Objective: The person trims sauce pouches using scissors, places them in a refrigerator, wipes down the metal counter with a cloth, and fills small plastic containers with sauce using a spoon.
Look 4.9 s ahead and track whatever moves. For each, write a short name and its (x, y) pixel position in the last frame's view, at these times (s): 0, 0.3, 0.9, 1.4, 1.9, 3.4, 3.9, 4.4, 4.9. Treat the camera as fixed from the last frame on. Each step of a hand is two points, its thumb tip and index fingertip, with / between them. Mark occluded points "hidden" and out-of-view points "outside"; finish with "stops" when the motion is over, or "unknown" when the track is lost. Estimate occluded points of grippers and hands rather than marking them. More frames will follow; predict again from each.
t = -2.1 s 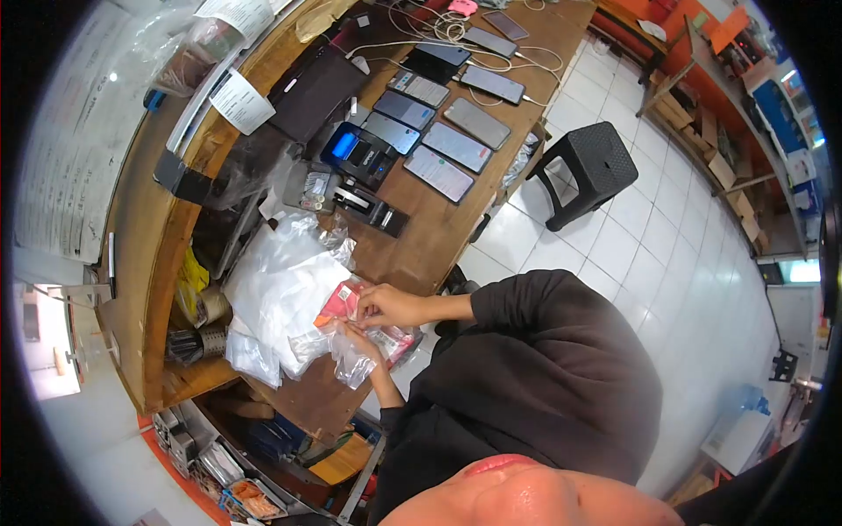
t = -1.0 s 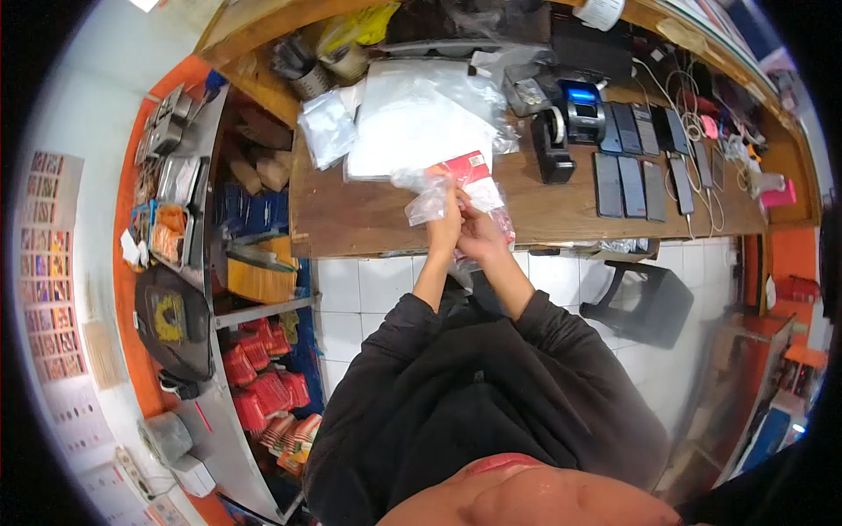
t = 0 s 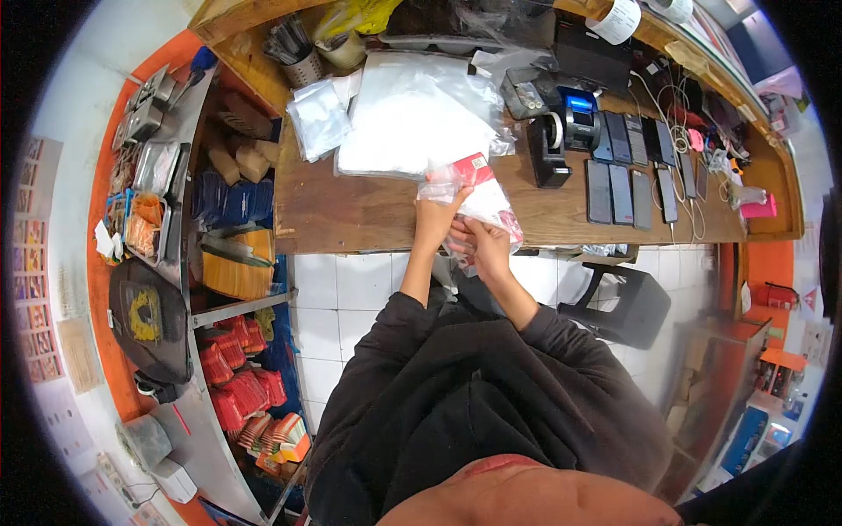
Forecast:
red and white box in clear plastic bag: (476, 204) (468, 212) (459, 211) (460, 213) (462, 214) (415, 189) stops
white paper receipt: (614, 18) (614, 18) hidden hidden hidden (616, 18) (571, 147) (561, 200) (538, 224)
left hand: (468, 190)/(462, 185) (471, 202)/(466, 195) (467, 191)/(462, 187) (469, 194)/(464, 188) (466, 191)/(462, 187) (416, 138)/(376, 137) (571, 152)/(566, 151) (561, 192)/(560, 194) (532, 205)/(525, 209)
right hand: (469, 218)/(459, 219) (493, 200)/(490, 203) (482, 201)/(482, 201) (483, 199)/(482, 200) (479, 202)/(479, 200) (619, 38)/(645, 33) (577, 165)/(579, 156) (582, 202)/(574, 211) (547, 231)/(540, 235)

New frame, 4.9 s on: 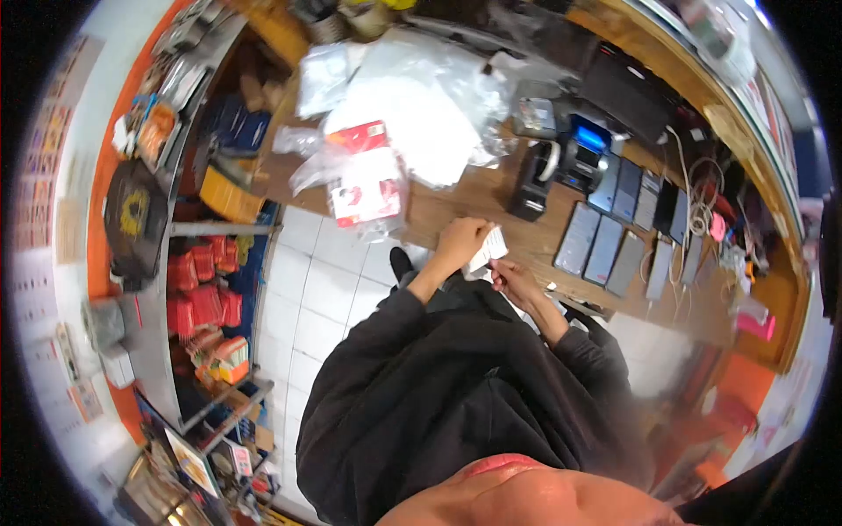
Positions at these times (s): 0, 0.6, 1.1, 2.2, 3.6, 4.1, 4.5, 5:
red and white box in clear plastic bag: (363, 178) (367, 176) (490, 63) outside stops
white paper receipt: (488, 249) (368, 211) (498, 118) outside outside outside outside hidden
left hand: (486, 228)/(480, 229) (343, 218)/(351, 209) (410, 154)/(411, 104) outside unknown
right hand: (493, 260)/(486, 261) (395, 206)/(399, 176) (559, 157)/(581, 108) (486, 116)/(484, 97) unknown

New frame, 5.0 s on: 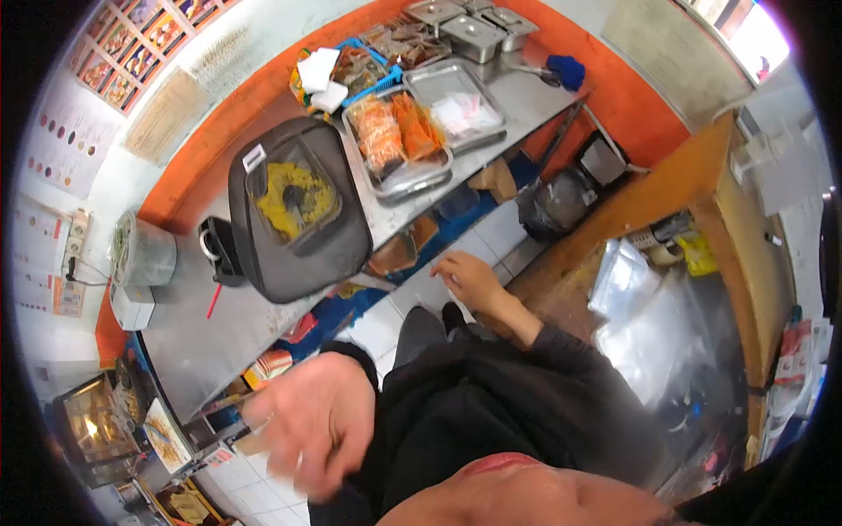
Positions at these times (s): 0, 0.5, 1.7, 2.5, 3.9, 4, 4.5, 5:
white paper tissue: hidden hidden (346, 32) (441, 76) (453, 91) (464, 89) (453, 96) (457, 82)
left hand: (330, 472)/(320, 449) (366, 149)/(371, 149) (362, 46)/(362, 49) (423, 103)/(409, 88) (468, 114)/(462, 98) (468, 113)/(463, 98) (469, 119)/(466, 106) (472, 120)/(468, 108)
right hand: (447, 277)/(439, 275) (441, 214)/(438, 210) (467, 48)/(461, 51) (449, 79)/(435, 79) (472, 92)/(454, 94) (477, 88)/(463, 93) (471, 100)/(454, 101) (473, 89)/(461, 82)

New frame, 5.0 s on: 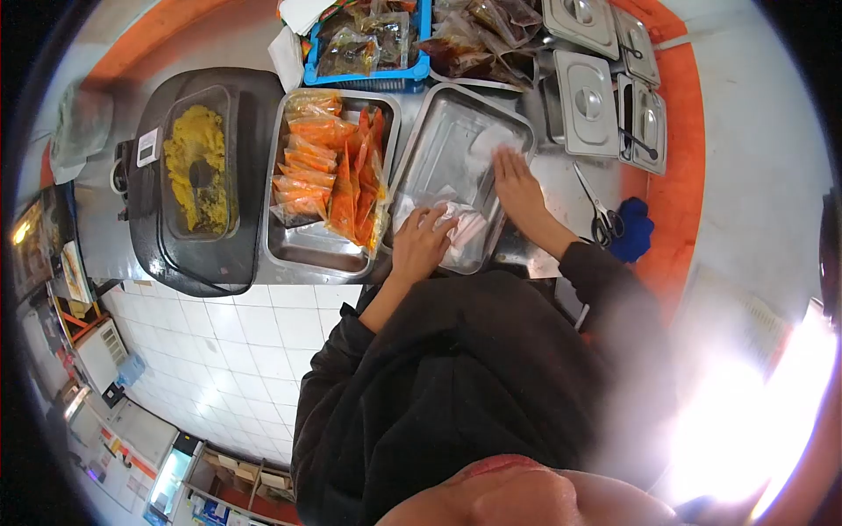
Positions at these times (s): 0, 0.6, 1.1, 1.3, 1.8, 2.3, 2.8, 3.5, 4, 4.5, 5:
white paper tissue: (493, 147) (519, 199) (497, 225) (505, 242) (488, 130) (457, 164) (492, 129) (440, 136) (414, 108) (523, 154) (491, 128)
shallow steel tray: (459, 178) (461, 178) (466, 190) (466, 190) (455, 182) (450, 176) (451, 175) (444, 165) (445, 162) (470, 180) (460, 186)
pile of small clear zip bags: (445, 227) (445, 225) (453, 247) (453, 247) (431, 226) (435, 231) (439, 229) (440, 226) (436, 222) (444, 228) (443, 238)
left hand: (444, 237)/(454, 220) (447, 235)/(457, 217) (485, 202)/(492, 192) (492, 238)/(500, 221) (459, 245)/(465, 215) (450, 246)/(460, 219) (448, 248)/(460, 221) (451, 248)/(462, 221) (450, 249)/(461, 219) (457, 252)/(470, 227) (459, 256)/(467, 236)
right hand: (500, 178)/(496, 154) (525, 211)/(513, 189) (520, 232)/(509, 215) (516, 231)/(507, 211) (492, 144)/(488, 122) (470, 194)/(460, 163) (477, 154)/(484, 123) (446, 175)/(425, 144) (433, 138)/(403, 117) (513, 172)/(511, 145) (494, 158)/(476, 133)

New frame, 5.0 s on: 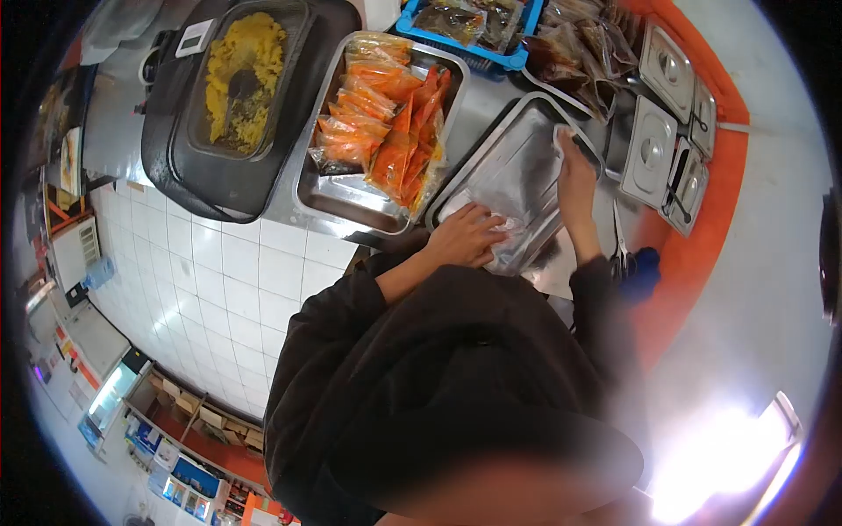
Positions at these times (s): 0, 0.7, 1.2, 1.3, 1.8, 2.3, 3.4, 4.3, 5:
white paper tissue: (562, 142) (568, 153) (536, 116) (555, 140) (583, 236) hidden hidden hidden hidden
shallow steel tray: (516, 185) (511, 184) (517, 185) (520, 188) (522, 196) (533, 207) (383, 120) (340, 72) (340, 72)
pile of small clear zip bags: (482, 230) (483, 231) (493, 237) (496, 240) (497, 242) (374, 175) stops
strip of brown sauce pouches: hidden hidden hidden hidden hidden hidden hidden (669, 99) (724, 151)
left hand: (490, 252)/(505, 236) (490, 251)/(505, 238) (490, 249)/(503, 237) (491, 250)/(503, 238) (493, 250)/(510, 236) (496, 228)/(500, 223) (272, 167)/(272, 134) (624, 70)/(631, 51) (693, 25)/(688, 18)
right hand: (554, 171)/(546, 141) (575, 180)/(560, 155) (532, 146)/(526, 120) (544, 163)/(545, 139) (587, 247)/(589, 232) (563, 338)/(572, 331) (438, 215)/(446, 206) (624, 278)/(622, 270) (620, 274)/(634, 266)

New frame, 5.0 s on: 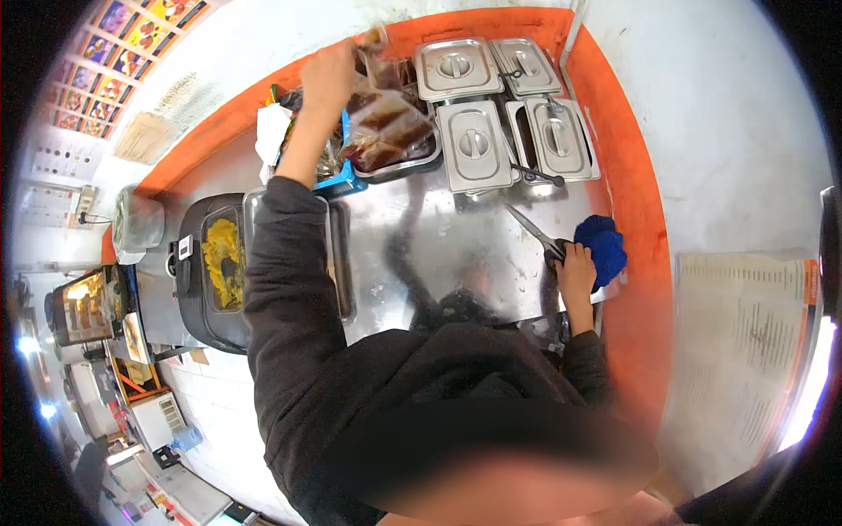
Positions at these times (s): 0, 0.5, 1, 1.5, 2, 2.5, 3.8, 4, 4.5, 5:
black-handled scissors: (543, 241) (541, 252) (548, 266) (525, 278) (546, 273) (560, 291) (543, 287) (542, 291) (511, 290) (503, 290)
strip of brown sauce pouches: (382, 112) (309, 117) (419, 288) (391, 260) stops
strip of brown sauce pouches: hidden hidden hidden (397, 136) (293, 116) (457, 269) (459, 270) (462, 278) (462, 261) (463, 263)
left hand: (349, 56)/(348, 54) outside (408, 240)/(395, 239) (411, 126)/(409, 118) outside (473, 238)/(470, 233) (459, 266)/(458, 250) (467, 272)/(470, 255) (461, 271)/(461, 242) (463, 279)/(461, 241)
right hand: (559, 264)/(568, 247) (542, 282)/(548, 275) (547, 293)/(554, 284) (533, 305)/(540, 288) (549, 302)/(554, 290) (544, 306)/(551, 302) (533, 300)/(539, 303) (534, 304)/(539, 308) (517, 311)/(517, 315) (508, 313)/(507, 314)

